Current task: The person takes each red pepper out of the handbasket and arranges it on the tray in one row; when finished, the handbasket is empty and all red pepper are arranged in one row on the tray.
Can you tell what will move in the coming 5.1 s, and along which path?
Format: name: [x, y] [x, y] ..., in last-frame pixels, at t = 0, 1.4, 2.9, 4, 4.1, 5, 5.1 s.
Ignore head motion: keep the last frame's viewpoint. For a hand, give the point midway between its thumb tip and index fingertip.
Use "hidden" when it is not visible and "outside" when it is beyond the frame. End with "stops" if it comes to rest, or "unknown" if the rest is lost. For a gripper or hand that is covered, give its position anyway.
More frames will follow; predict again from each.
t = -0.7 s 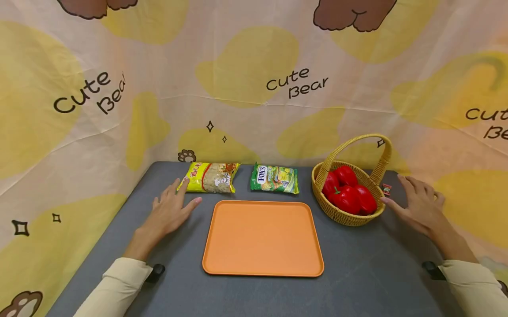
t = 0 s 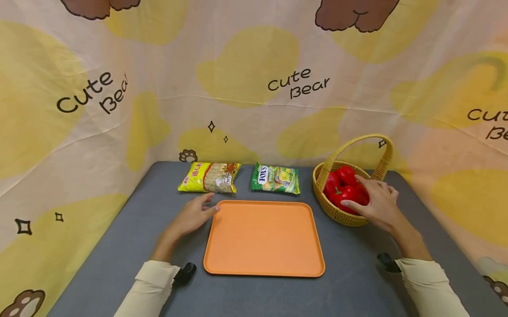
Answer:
red bell pepper: [344, 199] [349, 195] [283, 205] [252, 209] [249, 208] [236, 207] [235, 207]
left hand: [213, 200] [215, 209] stops
right hand: [347, 189] [347, 193] [284, 206] [251, 206] [248, 206] [236, 204] [234, 204]

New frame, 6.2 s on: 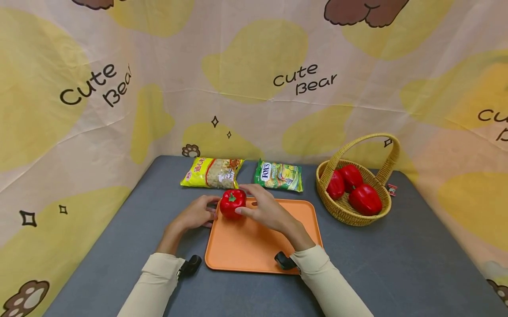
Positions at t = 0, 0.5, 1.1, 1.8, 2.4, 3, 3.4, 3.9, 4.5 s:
red bell pepper: [365, 200] [365, 200] [365, 200] [365, 200] [365, 200] [361, 198] [360, 198] [360, 197] [362, 188]
right hand: [234, 198] [255, 197] [288, 188] [324, 179] [348, 181] [351, 186] [351, 189] [353, 188] [356, 176]

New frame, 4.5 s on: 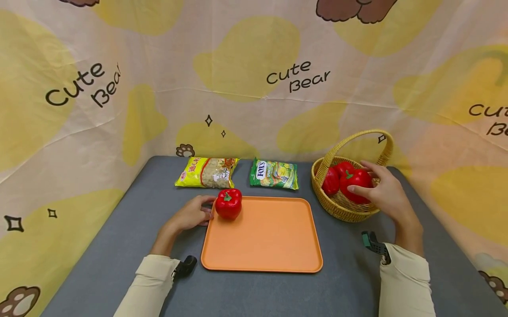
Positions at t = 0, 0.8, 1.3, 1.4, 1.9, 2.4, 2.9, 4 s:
red bell pepper: [356, 186] [318, 185] [291, 192] [289, 193] [277, 199] [263, 201] [259, 203] [258, 204]
right hand: [351, 173] [317, 181] [290, 191] [287, 192] [276, 197] [261, 200] [257, 201] [259, 203]

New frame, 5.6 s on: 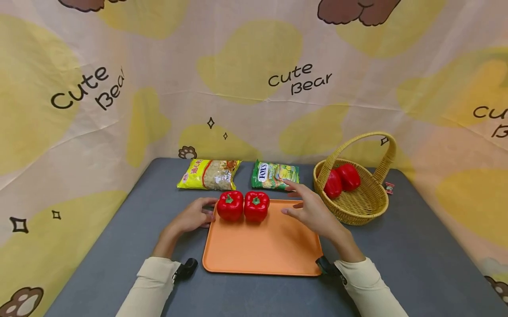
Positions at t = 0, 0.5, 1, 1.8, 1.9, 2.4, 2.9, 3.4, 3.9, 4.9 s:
red bell pepper: [333, 184] [333, 184] [333, 184] [333, 184] [333, 184] [333, 186] [335, 192] [336, 194] [339, 196] [353, 192]
right hand: [280, 196] [321, 195] [336, 186] [334, 172] [333, 171] [331, 174] [334, 183] [337, 187] [342, 189] [356, 184]

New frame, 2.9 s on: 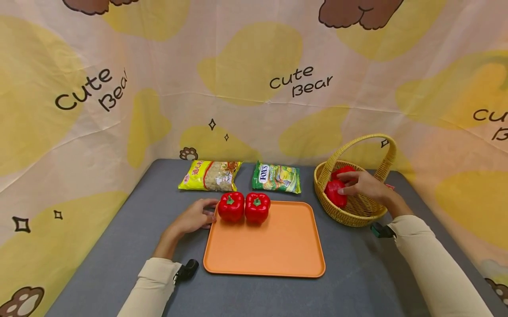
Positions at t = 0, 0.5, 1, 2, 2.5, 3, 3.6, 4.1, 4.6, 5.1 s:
red bell pepper: [336, 193] [337, 196] [340, 197] [354, 193] [336, 201] [315, 203] [295, 200] [289, 202] [287, 204] [286, 206]
right hand: [335, 184] [337, 188] [342, 190] [357, 185] [338, 194] [314, 198] [295, 196] [289, 198] [286, 202] [284, 204]

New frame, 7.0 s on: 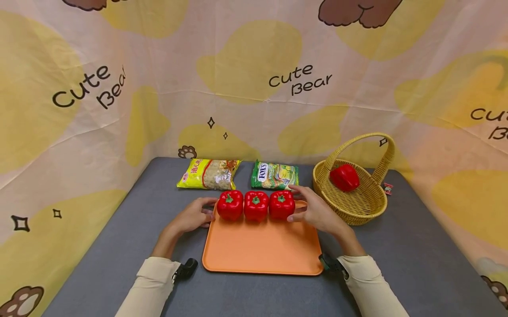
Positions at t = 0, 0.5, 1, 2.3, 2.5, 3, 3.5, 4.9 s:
red bell pepper: [344, 178] [344, 178] [344, 178] [344, 177] [344, 178] [341, 185] [340, 186] [351, 189]
right hand: [285, 202] [308, 202] [334, 191] [344, 169] [343, 169] [339, 175] [333, 181] [351, 183]

